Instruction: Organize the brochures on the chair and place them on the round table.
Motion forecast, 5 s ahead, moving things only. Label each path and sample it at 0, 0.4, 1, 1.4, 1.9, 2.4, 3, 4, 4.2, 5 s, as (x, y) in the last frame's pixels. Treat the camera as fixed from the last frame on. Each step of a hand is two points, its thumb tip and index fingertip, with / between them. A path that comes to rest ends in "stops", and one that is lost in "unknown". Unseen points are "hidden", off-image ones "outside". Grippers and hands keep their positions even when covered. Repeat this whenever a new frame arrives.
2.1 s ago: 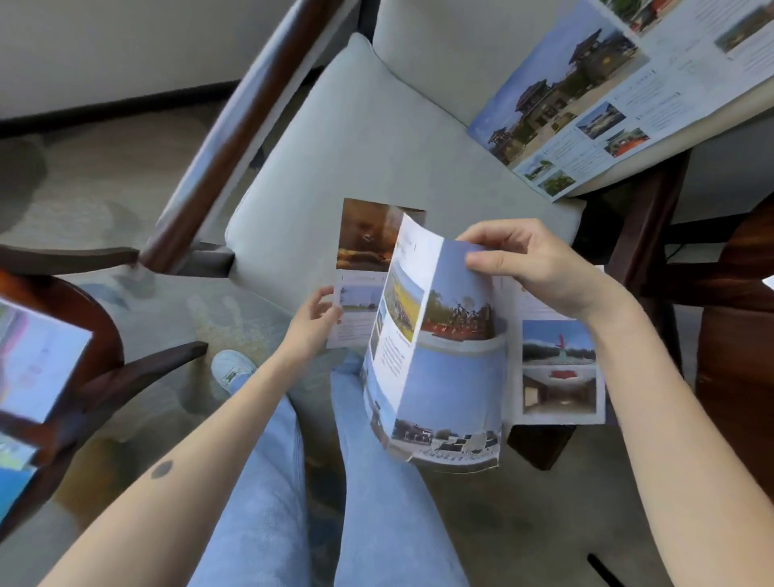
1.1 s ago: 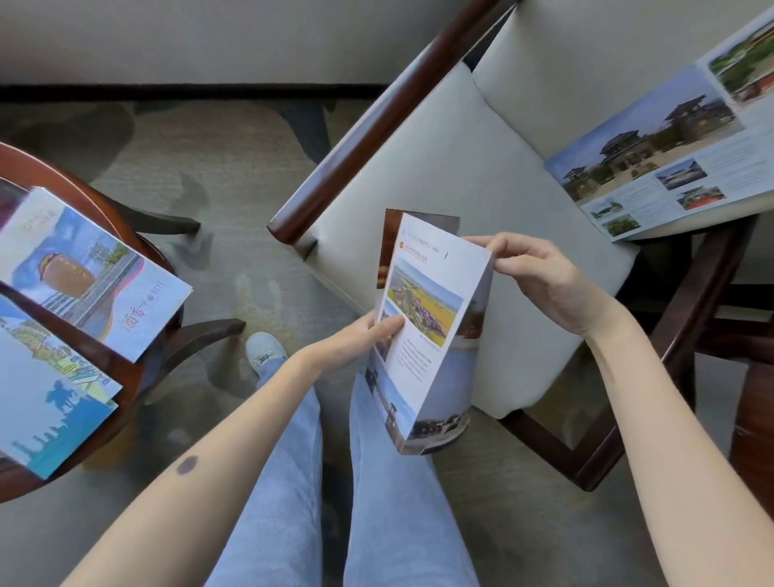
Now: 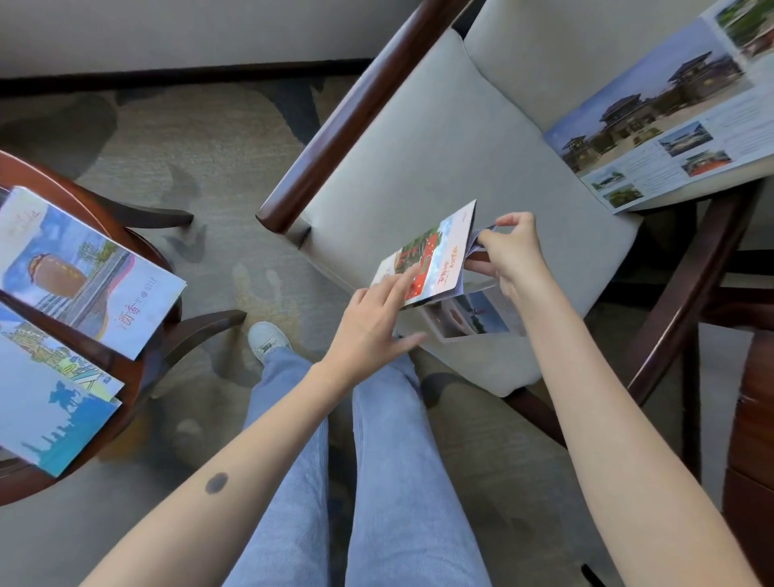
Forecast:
brochure with red monument cover: (438, 269) (452, 291) (421, 285) (420, 270) (412, 266) (271, 279) (69, 277) (56, 273) (60, 272) (65, 280)
left hand: (421, 330)/(414, 269) (373, 292)/(391, 277) (356, 282)/(373, 268) (385, 314)/(401, 297) (354, 284)/(322, 239) (196, 290)/(199, 293) (68, 339)/(64, 344) (32, 299)/(29, 301) (32, 299)/(26, 301) (186, 112)/(208, 119)
right hand: (481, 241)/(497, 222) (496, 230)/(489, 218) (466, 286)/(467, 287) (448, 253)/(412, 272) (487, 268)/(463, 256) (338, 226)/(315, 224) (106, 300)/(90, 250) (107, 258)/(114, 235) (111, 260)/(124, 237) (339, 48)/(319, 48)

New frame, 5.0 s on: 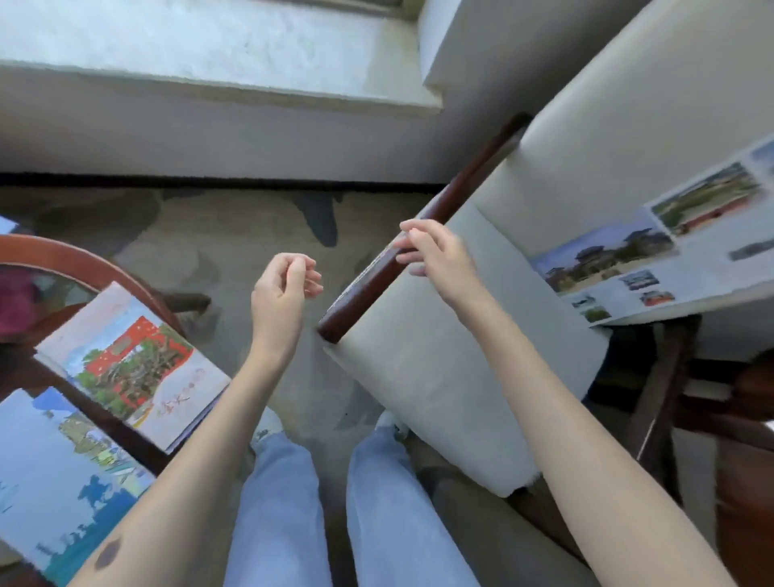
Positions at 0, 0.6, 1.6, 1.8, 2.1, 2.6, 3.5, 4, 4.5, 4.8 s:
teal brochure with horse statue cover: (665, 242) (665, 242) (703, 237) (680, 255) (700, 234) (716, 123) (82, 81) (105, 259) (125, 306) (113, 337)
left hand: (297, 261)/(316, 268) (759, 140)/(757, 123) outside outside outside outside outside outside outside outside
right hand: (415, 230)/(398, 227) outside outside outside outside outside (71, 240)/(158, 129) (87, 329)/(130, 235) (178, 396)/(128, 398) (190, 376)/(124, 399)

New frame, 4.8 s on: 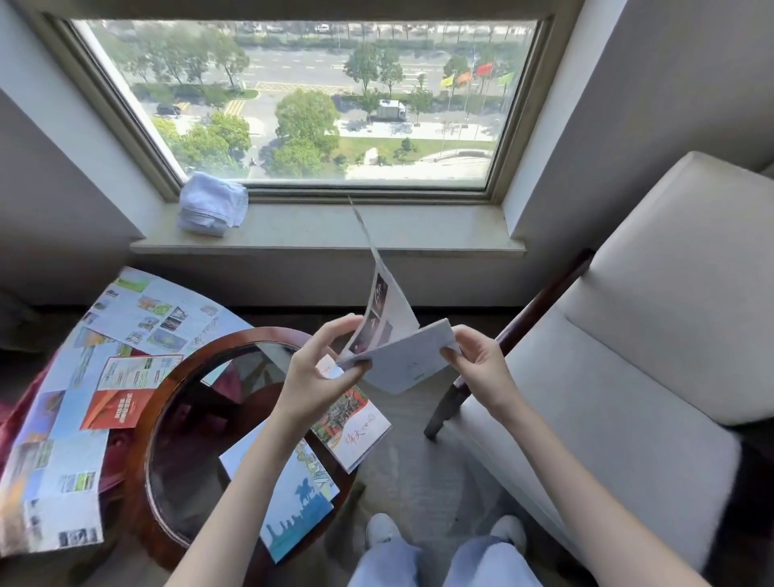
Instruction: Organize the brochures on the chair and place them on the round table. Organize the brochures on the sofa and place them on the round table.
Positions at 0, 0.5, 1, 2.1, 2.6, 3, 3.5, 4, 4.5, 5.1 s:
teal brochure with horse statue cover: (394, 339) (411, 348) (395, 352) (354, 431) (341, 413) (339, 411) (331, 402) stops
left hand: (372, 363)/(365, 317) (369, 356)/(374, 359) (420, 407)/(399, 368) (315, 434)/(304, 427) (322, 423)/(299, 419) (309, 418)/(291, 414) (125, 452)/(114, 437) outside outside (30, 435)/(37, 423)
right hand: (437, 345)/(428, 339) (435, 376)/(429, 339) (408, 370)/(408, 356) (385, 415)/(381, 411) (371, 396)/(368, 396) (364, 390)/(366, 388) (177, 381)/(178, 387) outside outside (100, 410)/(124, 397)

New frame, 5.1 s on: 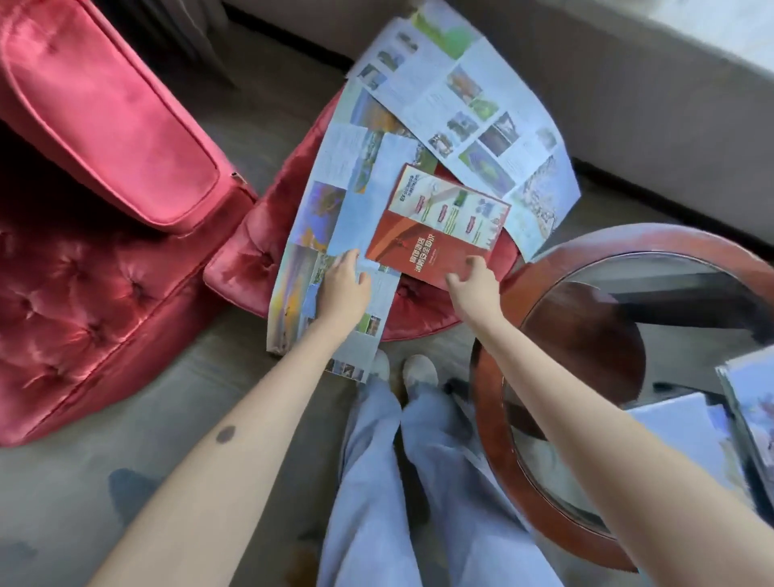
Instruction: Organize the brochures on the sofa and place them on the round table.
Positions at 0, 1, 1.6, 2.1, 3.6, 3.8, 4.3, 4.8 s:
red leaflet with white lettering: (438, 228) (425, 227) (507, 242) (567, 369) (530, 406) stops
green brochure with colorful fields cover: (345, 224) (345, 224) (345, 224) (345, 224) (345, 224) (345, 224) (353, 225) (318, 253)
left hand: (360, 269)/(355, 248) (367, 227)/(373, 224) (436, 205)/(441, 200) (547, 300)/(568, 305) (286, 271)/(277, 254) (286, 266)/(274, 249) (274, 266)/(275, 275) (237, 281)/(243, 283)
right hand: (452, 272)/(467, 258) (469, 249)/(467, 239) (585, 289)/(602, 259) (632, 434)/(649, 434) (419, 279)/(419, 268) (403, 277)/(406, 269) (378, 289)/(383, 289) (357, 320)/(363, 315)

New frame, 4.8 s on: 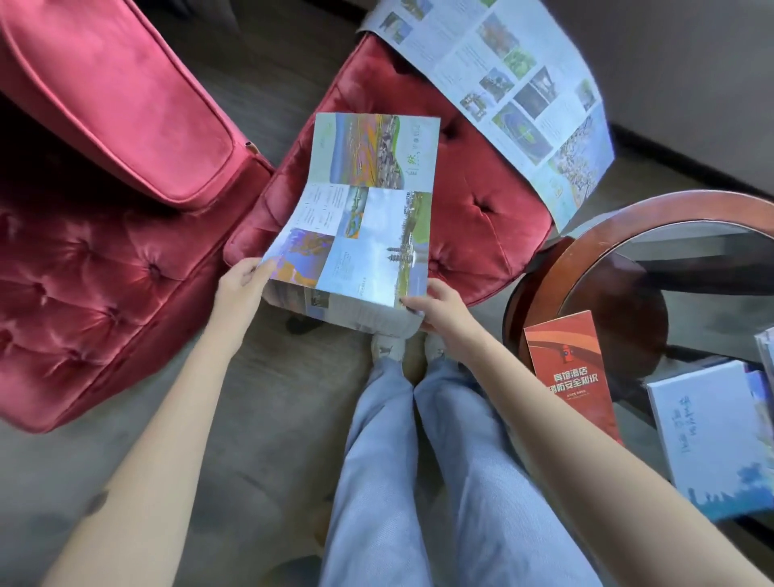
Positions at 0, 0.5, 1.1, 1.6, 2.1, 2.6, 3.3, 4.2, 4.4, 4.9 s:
green brochure with colorful fields cover: (357, 230) (402, 224) (363, 271) (380, 275) (384, 290) (390, 268) (395, 261) (424, 243) (448, 245) (447, 265)
left hand: (274, 262)/(281, 264) (354, 334)/(351, 305) (284, 242)/(271, 240) (297, 270)/(302, 263) (291, 280)/(304, 272) (329, 322)/(319, 289) (315, 284)/(342, 302) (344, 300)/(371, 280) (368, 298)/(399, 291) (416, 317)/(391, 200)
right hand: (401, 299)/(405, 293) (464, 193)/(462, 189) (448, 346)/(430, 325) (506, 356)/(481, 325) (490, 347)/(487, 339) (485, 306)/(491, 297) (473, 281)/(492, 276) (448, 328)/(462, 246) (430, 332)/(450, 251) (503, 306)/(480, 300)

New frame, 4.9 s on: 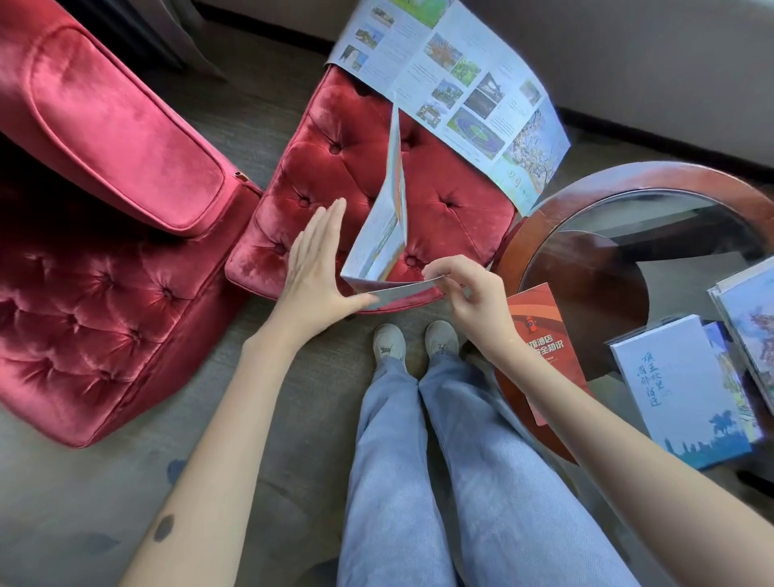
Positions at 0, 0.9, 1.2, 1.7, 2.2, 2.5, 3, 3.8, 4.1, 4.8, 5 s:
green brochure with colorful fields cover: (385, 248) (406, 258) (411, 264) (476, 270) (508, 375) (490, 352) (549, 245) (726, 271) (717, 294) (718, 314) (739, 319)
left hand: (374, 298)/(338, 202) (375, 253)/(382, 257) (391, 273)/(383, 230) (359, 296)/(409, 262) (526, 302)/(531, 287) (543, 299)/(562, 293) (576, 224)/(590, 215) (765, 253)/outside (745, 280)/(745, 258) (759, 247)/(760, 232) (718, 164)/(725, 147)
right hand: (449, 282)/(427, 277) (456, 288)/(430, 267) (471, 269)/(452, 262) (563, 254)/(598, 244) (589, 278)/(582, 292) (596, 275)/(586, 272) (661, 329)/(602, 319) outside outside outside outside

